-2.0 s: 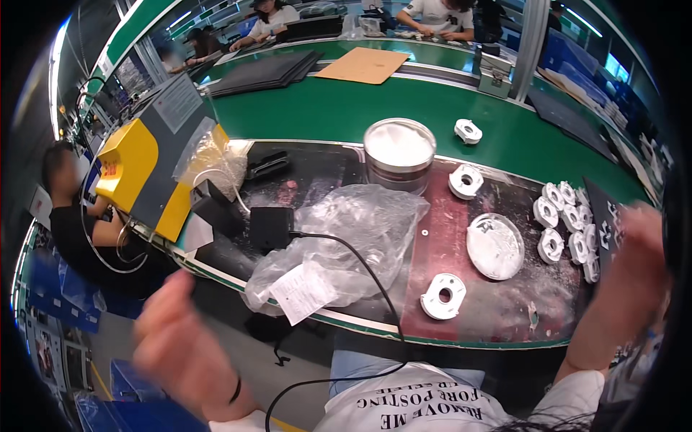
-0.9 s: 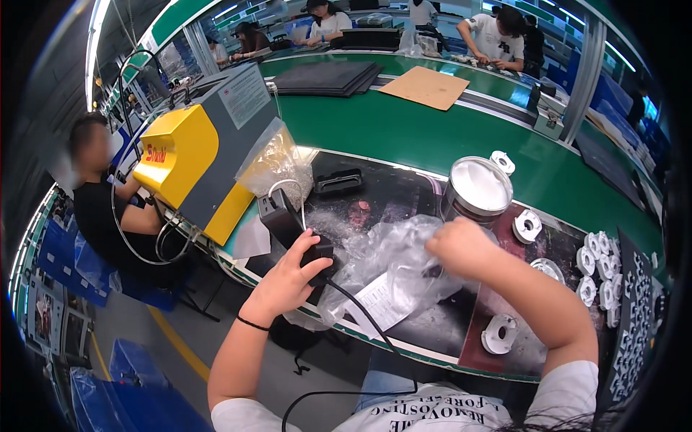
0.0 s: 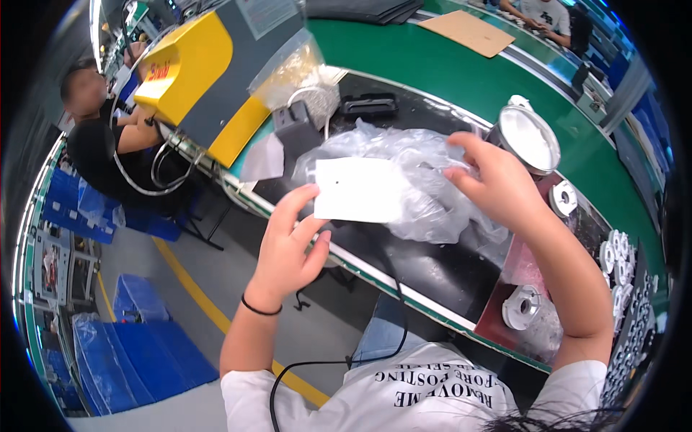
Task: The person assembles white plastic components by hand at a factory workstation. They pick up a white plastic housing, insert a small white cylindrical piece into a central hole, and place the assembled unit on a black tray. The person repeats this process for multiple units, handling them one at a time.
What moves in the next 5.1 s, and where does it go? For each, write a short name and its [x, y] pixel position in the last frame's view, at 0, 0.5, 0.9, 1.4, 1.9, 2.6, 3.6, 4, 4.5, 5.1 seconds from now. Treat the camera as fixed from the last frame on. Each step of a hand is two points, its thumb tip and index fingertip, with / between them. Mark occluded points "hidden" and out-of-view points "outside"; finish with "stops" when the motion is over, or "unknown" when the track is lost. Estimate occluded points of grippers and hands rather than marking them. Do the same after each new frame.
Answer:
clear plastic bag of white pins with paper label: [402, 186] [419, 162] [395, 180] [394, 188] [388, 181] [408, 189] [450, 192] stops
white round plastic housing: [522, 308] [522, 308] [522, 308] [522, 308] [522, 308] [522, 308] [522, 308] [513, 301] [519, 311] [507, 304]
white round plastic housing: [520, 104] [520, 104] [520, 104] [471, 88] [439, 77] [589, 332] [560, 340] [555, 336] [585, 331] [589, 327]
left hand: [323, 235]/[326, 218] [434, 210]/[442, 191] [416, 203]/[413, 184] [427, 218]/[418, 209] [433, 216]/[421, 209] [429, 211]/[430, 195] [484, 244]/[491, 211] [495, 330]/[530, 278] [500, 334]/[536, 286] [485, 326]/[517, 270]
right hand: [454, 172]/[454, 147] [480, 160]/[473, 155] [547, 91]/[540, 78] [463, 93]/[477, 78] [434, 79]/[439, 68] [598, 336]/[599, 314] [570, 338]/[570, 325] [562, 335]/[565, 325] [590, 333]/[594, 326] [601, 374]/[606, 380]

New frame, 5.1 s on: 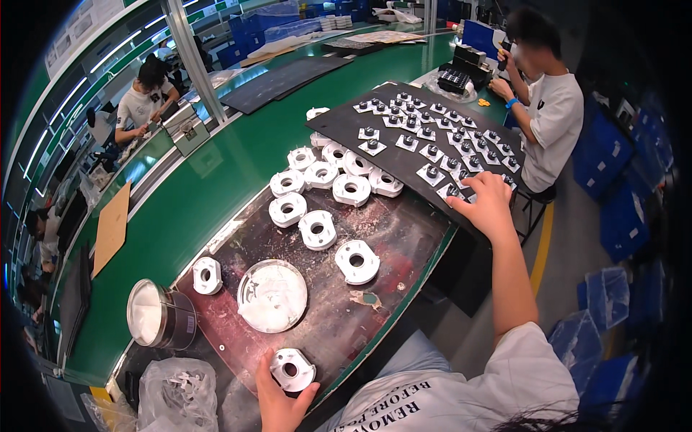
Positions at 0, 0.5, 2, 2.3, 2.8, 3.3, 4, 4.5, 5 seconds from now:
square metal plate with lens: [451, 193] [452, 194] [282, 362] [287, 368] stops
small white pin with round head: hidden hidden hidden hidden hidden hidden hidden [265, 376] [305, 290]
left hand: [313, 388]/[258, 354] [311, 389]/[258, 355] [291, 388]/[269, 372] [324, 386]/[270, 351] [321, 382]/[267, 353] [290, 392]/[249, 371] [194, 381]/[182, 376] [275, 389]/[263, 380] [256, 390]/[243, 376]
right hand: [453, 201]/[467, 185] [445, 202]/[458, 193] [307, 368]/[280, 347] [309, 374]/[285, 354] [313, 375]/[292, 362] [324, 373]/[302, 363] [335, 352]/[320, 349] [284, 384]/[272, 375] [312, 289]/[312, 282]

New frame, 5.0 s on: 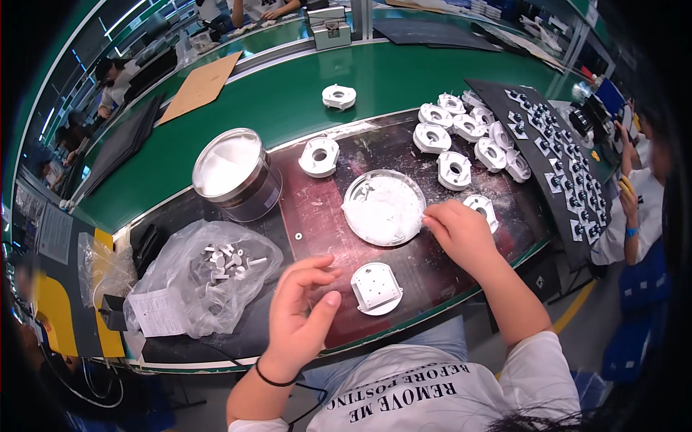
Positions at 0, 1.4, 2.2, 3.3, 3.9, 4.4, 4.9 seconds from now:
white round plastic housing: [338, 97] [293, 112] [367, 173] [308, 288] [307, 288] [315, 287] [315, 287]
small white pin with round head: [421, 218] [445, 241] [376, 259] [380, 265] [377, 267] [377, 264] [382, 263]
left hand: [335, 297]/[328, 276] [298, 121]/[294, 111] [367, 197]/[365, 162] [328, 316]/[323, 295] [330, 316]/[323, 296] [378, 322]/[369, 311] [374, 322]/[371, 316]
right hand: [429, 221]/[431, 214] [439, 252]/[430, 238] [374, 271]/[369, 261] stops

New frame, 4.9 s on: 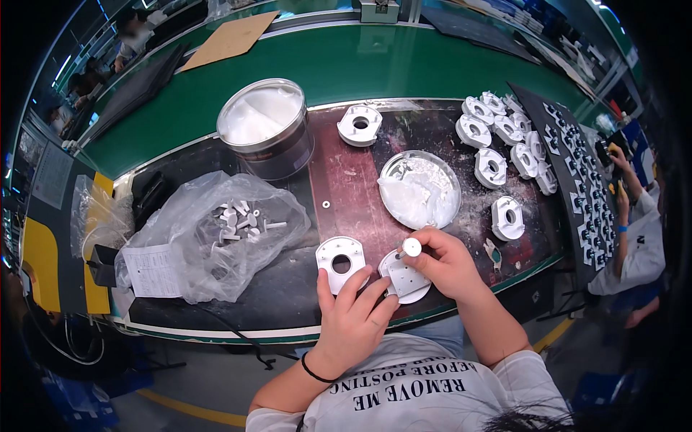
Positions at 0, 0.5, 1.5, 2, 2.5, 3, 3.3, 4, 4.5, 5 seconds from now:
white round plastic housing: [404, 275] [404, 275] [404, 275] [407, 275] [414, 278] [420, 275] [446, 239] [378, 69] [367, 67] [367, 67]
white round plastic housing: [341, 264] [341, 264] [341, 264] [341, 264] [341, 264] [341, 264] [339, 263] [344, 267] [347, 264] [357, 273]
square metal plate with lens: [407, 276] [407, 276] [407, 276] [409, 276] [416, 277] [423, 273] [451, 235] [380, 61] [368, 60] [368, 60]
small white pin with round head: [411, 247] [410, 251] [410, 251] [406, 253] [416, 256] [419, 255] [455, 204] [374, 43] [365, 49] [365, 49]
left hand: [390, 308]/[390, 301] [387, 309]/[391, 301] [384, 310]/[391, 304] [384, 309]/[395, 302] [375, 311]/[385, 307] [375, 308]/[385, 303] [374, 300]/[386, 294] [344, 294]/[347, 282] [349, 291]/[350, 276] [367, 306]/[361, 289]
right hand: [405, 257]/[400, 247] [409, 259]/[407, 252] [410, 261]/[410, 249] [421, 264]/[418, 244] [430, 288]/[426, 272] [423, 280]/[413, 270] [454, 244]/[443, 233] [397, 84]/[400, 81] [388, 87]/[392, 85] [519, 222]/[513, 205]

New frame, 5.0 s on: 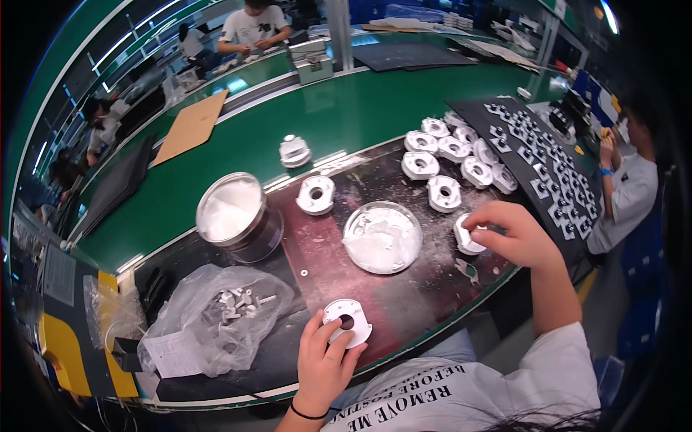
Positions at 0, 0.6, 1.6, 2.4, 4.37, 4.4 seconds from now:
white round plastic housing: [346, 323] [372, 316] [373, 319] [392, 311] [382, 331] [381, 332]
square metal plate with lens: hidden [567, 228] [568, 232] [410, 336] [386, 333] [385, 333]
left hand: [362, 348]/[352, 336] [378, 343]/[374, 331] [377, 346]/[374, 334] [406, 363]/[390, 318] [394, 352]/[357, 302] [394, 352]/[355, 301]
right hand: [474, 237]/[466, 223] [555, 245]/[569, 233] [565, 241]/[571, 234] [419, 346]/[389, 322] [398, 342]/[367, 328] [399, 341]/[368, 326]

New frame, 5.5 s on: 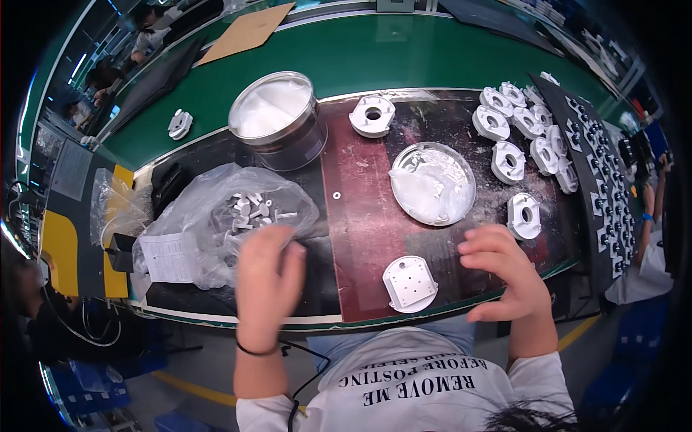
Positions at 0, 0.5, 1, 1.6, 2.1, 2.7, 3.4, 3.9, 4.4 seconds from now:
small white pin with round head: hidden [245, 207] [268, 223] [473, 206] [475, 206] [479, 206] [462, 210] [479, 209] [442, 248]
left hand: [303, 254]/[288, 227] [247, 214]/[242, 200] [280, 234]/[273, 218] [365, 271]/[362, 252] [345, 296]/[343, 278] [279, 265]/[256, 235] [334, 287]/[322, 260] [333, 287]/[326, 265] [397, 321]/[370, 261]
right hand: [464, 324]/[460, 264] [468, 311]/[471, 268] [450, 298]/[456, 266] [479, 217]/[483, 208] [483, 212]/[484, 206] [485, 211]/[484, 205] [469, 215]/[473, 210] [488, 219]/[475, 214] [438, 262]/[430, 245]

